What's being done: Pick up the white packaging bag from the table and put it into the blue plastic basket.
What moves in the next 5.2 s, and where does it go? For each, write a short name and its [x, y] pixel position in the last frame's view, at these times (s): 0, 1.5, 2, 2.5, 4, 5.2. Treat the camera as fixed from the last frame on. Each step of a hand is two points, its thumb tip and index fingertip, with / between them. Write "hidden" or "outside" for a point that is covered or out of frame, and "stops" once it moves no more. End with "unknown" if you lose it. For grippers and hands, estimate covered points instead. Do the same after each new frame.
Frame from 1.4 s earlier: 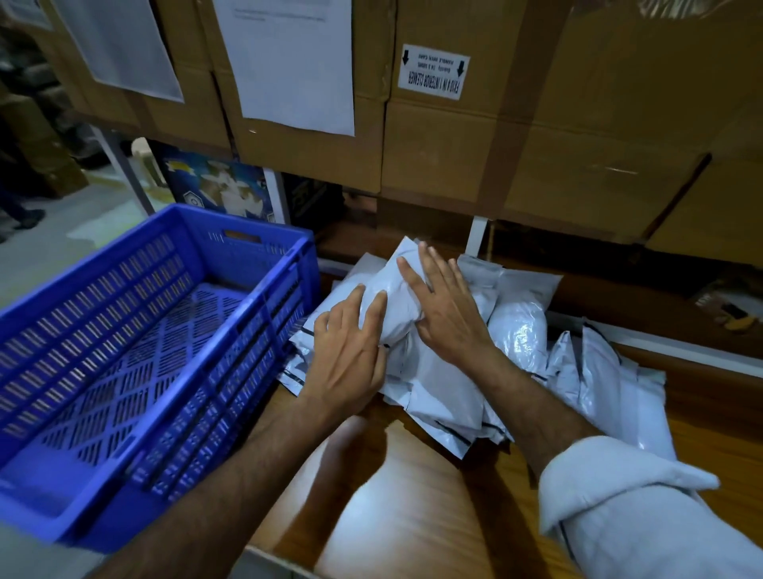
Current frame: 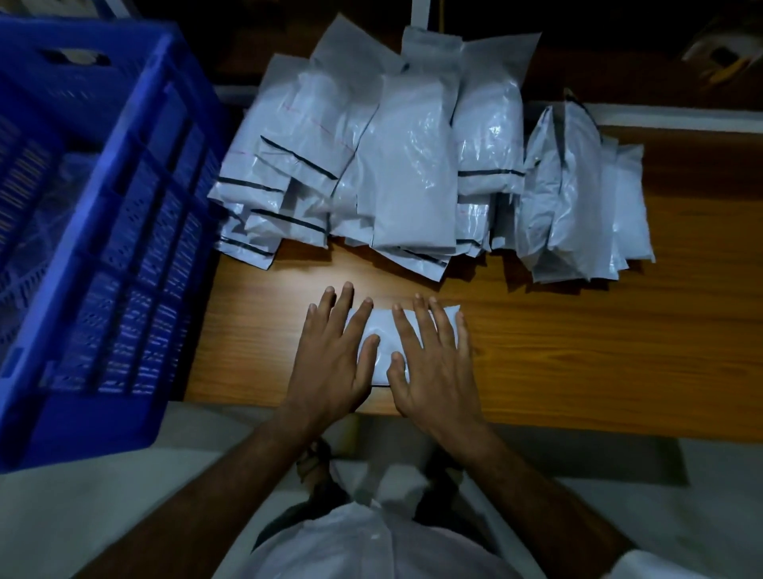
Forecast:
white packaging bag with black stripe: [384, 345] [409, 345] [385, 341] [385, 338] [372, 354] [398, 342]
left hand: [370, 337]/[364, 301] [405, 340]/[404, 299] [369, 340]/[367, 299] [373, 336]/[368, 293] [350, 346]/[351, 307] [395, 336]/[393, 296]
right hand: [399, 353]/[404, 305] [436, 346]/[448, 304] [398, 347]/[405, 302] [396, 345]/[403, 302] [383, 354]/[388, 308] [421, 346]/[429, 302]

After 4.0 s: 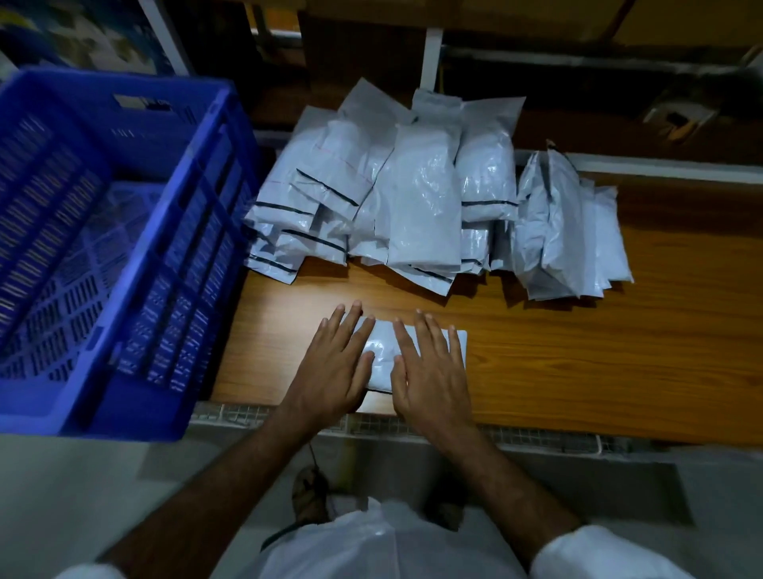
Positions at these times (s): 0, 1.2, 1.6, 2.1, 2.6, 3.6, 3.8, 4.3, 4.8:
white packaging bag with black stripe: [387, 357] [406, 349] [385, 348] [385, 343] [388, 343] [43, 263] [82, 326] [95, 399] [40, 390]
left hand: [367, 350]/[367, 316] [408, 341]/[405, 307] [374, 346]/[374, 310] [385, 351]/[375, 308] [371, 372]/[377, 315] outside outside/[72, 294] outside/[70, 375] outside/[33, 303]
right hand: [397, 358]/[401, 318] [431, 352]/[437, 314] [400, 354]/[403, 313] [397, 350]/[400, 310] [414, 367]/[400, 316] [37, 301]/[9, 229] [72, 353]/[65, 287] [58, 409]/[66, 380] [22, 365]/[36, 332]

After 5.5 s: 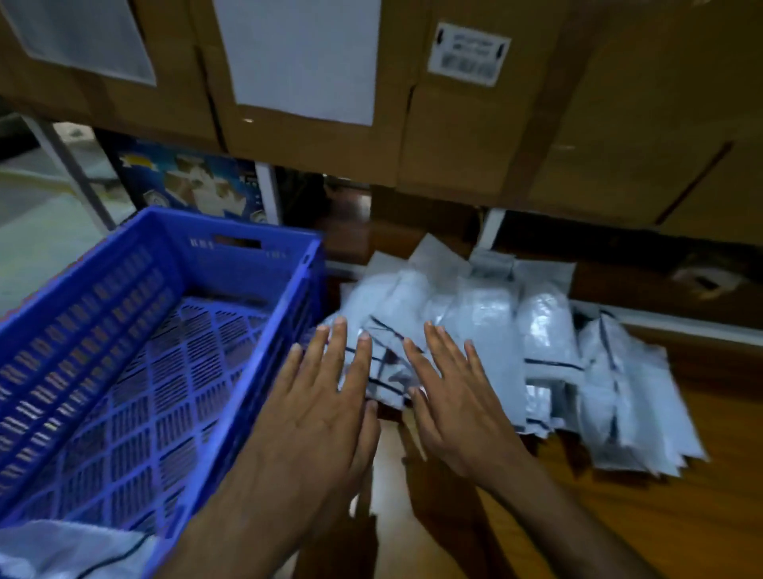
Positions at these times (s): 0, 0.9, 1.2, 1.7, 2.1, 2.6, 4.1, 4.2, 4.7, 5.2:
white packaging bag with black stripe: [491, 346] [471, 338] [469, 353] [439, 514] [433, 515] [431, 515] [429, 515] [429, 515] [436, 515] [448, 494]
left hand: [366, 404]/[353, 347] [497, 389]/[476, 346] [470, 409]/[460, 361] [392, 564]/[419, 503] [423, 511]/[422, 462] [422, 503]/[422, 456] [414, 510]/[410, 461] [415, 509]/[411, 460] [418, 546]/[426, 488] [434, 558]/[449, 464]
right hand: [413, 387]/[409, 336] [520, 361]/[489, 320] [511, 368]/[486, 329] outside/[461, 520] [447, 527]/[454, 473] [446, 521]/[455, 472] [445, 520]/[448, 470] [444, 519]/[447, 469] outside/[466, 506] [472, 551]/[476, 471]

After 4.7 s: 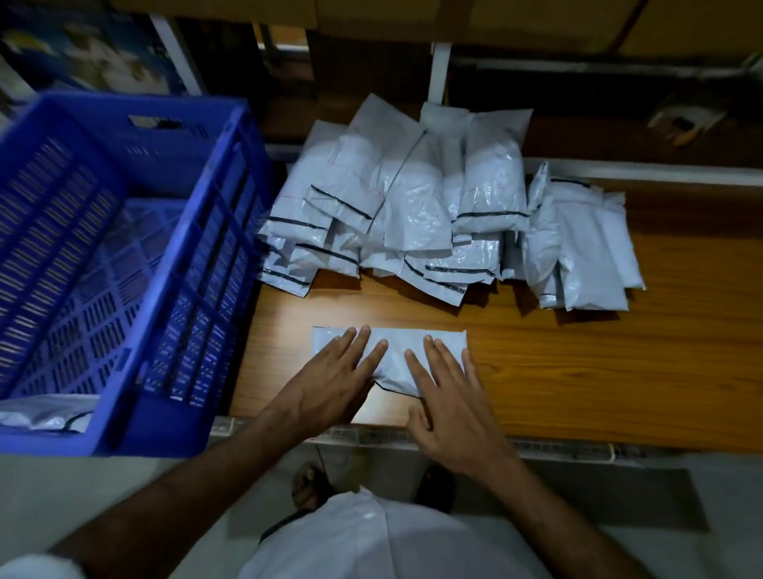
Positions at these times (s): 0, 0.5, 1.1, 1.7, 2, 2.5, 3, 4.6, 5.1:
white packaging bag with black stripe: [390, 359] [396, 339] [380, 365] [387, 372] [393, 367] [393, 369] [391, 365] [112, 277] [144, 399]
left hand: [371, 380]/[378, 338] [381, 384]/[386, 307] [342, 357]/[363, 308] [356, 356]/[356, 320] [377, 364]/[374, 326] [403, 360]/[407, 323] [374, 362]/[371, 320] outside/[9, 249] unknown
right hand: [412, 406]/[413, 347] [420, 382]/[420, 316] [415, 366]/[408, 312] [387, 362]/[387, 322] [403, 355]/[408, 320] [428, 355]/[437, 320] [399, 362]/[402, 322] [71, 318]/[67, 268] [73, 427]/[109, 373]

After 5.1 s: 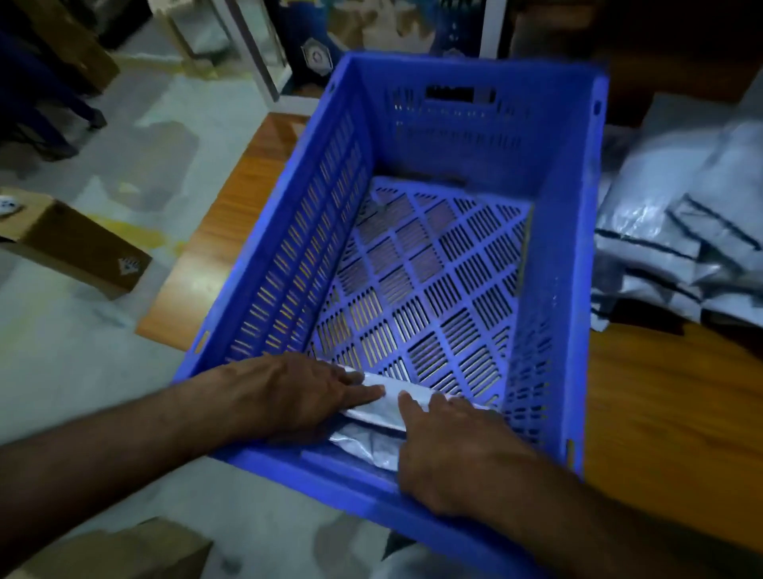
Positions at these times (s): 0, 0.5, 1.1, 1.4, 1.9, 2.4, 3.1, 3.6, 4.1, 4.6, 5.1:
white packaging bag with black stripe: [387, 402] [389, 423] [323, 401] stops
white packaging bag with black stripe: [727, 197] [727, 197] [727, 197] [727, 197] [755, 172] outside outside [754, 461] [762, 461] outside outside
right hand: [399, 464]/[401, 391] [391, 431]/[395, 408] [681, 327]/[665, 243] outside outside outside outside outside outside outside outside

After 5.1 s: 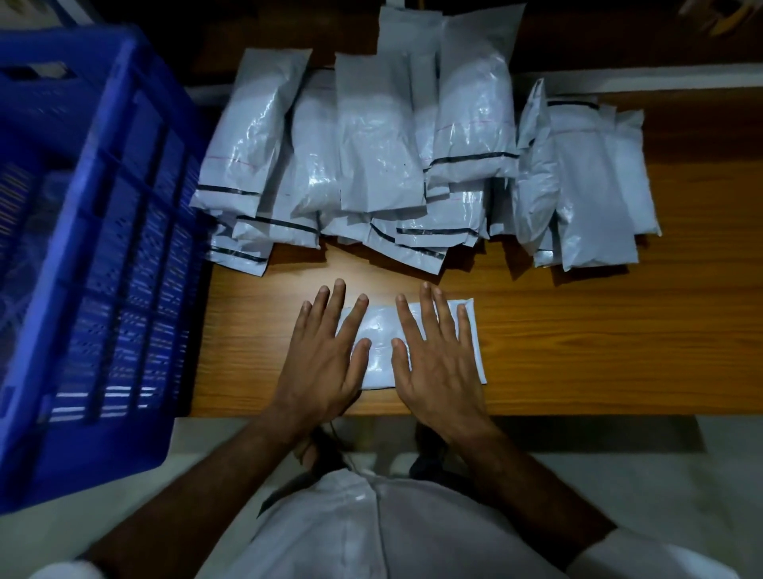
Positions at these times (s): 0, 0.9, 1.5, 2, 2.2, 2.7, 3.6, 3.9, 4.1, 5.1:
white packaging bag with black stripe: [387, 345] [377, 346] [374, 350] [379, 345] [384, 344] [391, 342] [306, 268] [55, 252] outside [25, 413]
left hand: [365, 340]/[358, 295] [346, 391]/[364, 294] [339, 339]/[334, 294] [336, 336]/[333, 293] [377, 348]/[372, 301] [387, 369]/[370, 304] [239, 325]/[252, 238] outside outside outside/[4, 430]
right hand: [402, 340]/[410, 296] [425, 371]/[409, 303] [390, 347]/[384, 296] [372, 343]/[372, 300] [409, 331]/[418, 290] [422, 339]/[434, 290] [357, 303]/[316, 215] [123, 292]/[62, 199] outside [7, 455]/[51, 434]

